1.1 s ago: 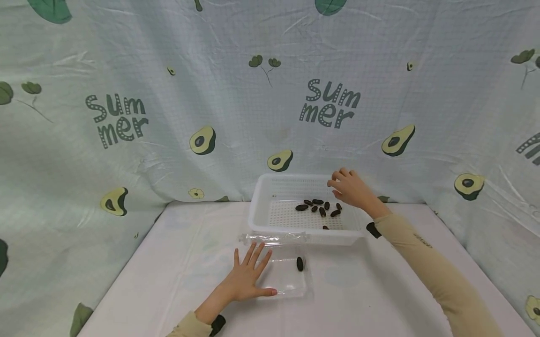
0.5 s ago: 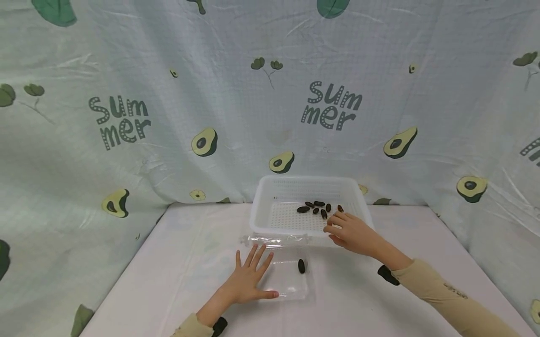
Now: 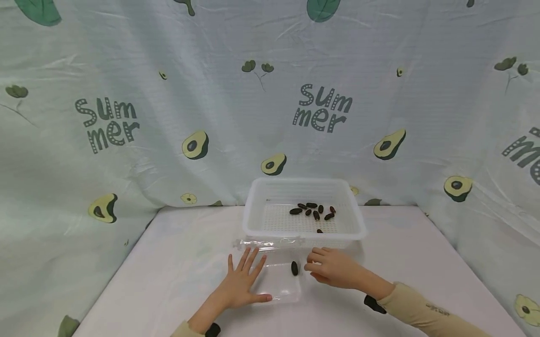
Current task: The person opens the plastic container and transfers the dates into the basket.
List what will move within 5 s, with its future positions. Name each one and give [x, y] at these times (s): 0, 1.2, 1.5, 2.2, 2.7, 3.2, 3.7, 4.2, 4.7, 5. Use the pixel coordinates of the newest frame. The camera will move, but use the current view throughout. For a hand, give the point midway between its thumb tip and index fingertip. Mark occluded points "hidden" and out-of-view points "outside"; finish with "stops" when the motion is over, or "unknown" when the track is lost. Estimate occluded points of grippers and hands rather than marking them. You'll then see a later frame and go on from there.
dark brown date: [294, 269] hidden hidden [285, 277] [285, 277] [293, 277] [322, 267] [339, 235] [344, 203] [336, 194]
right hand: [306, 271] [284, 265] [285, 269] [282, 279] [281, 280] [288, 279] [317, 269] [335, 237] [339, 206] [331, 196]

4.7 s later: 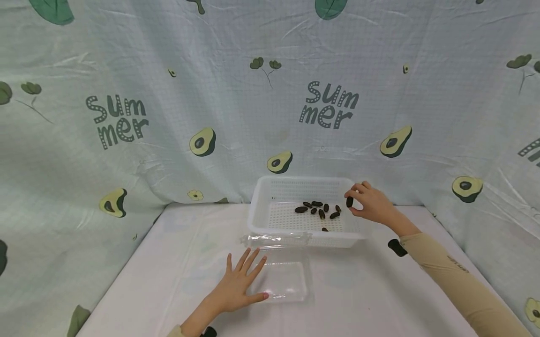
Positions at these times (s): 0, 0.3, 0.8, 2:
dark brown date: [349, 201] [342, 192] [327, 188] [320, 215]
right hand: [344, 204] [337, 194] [321, 190] [320, 202]

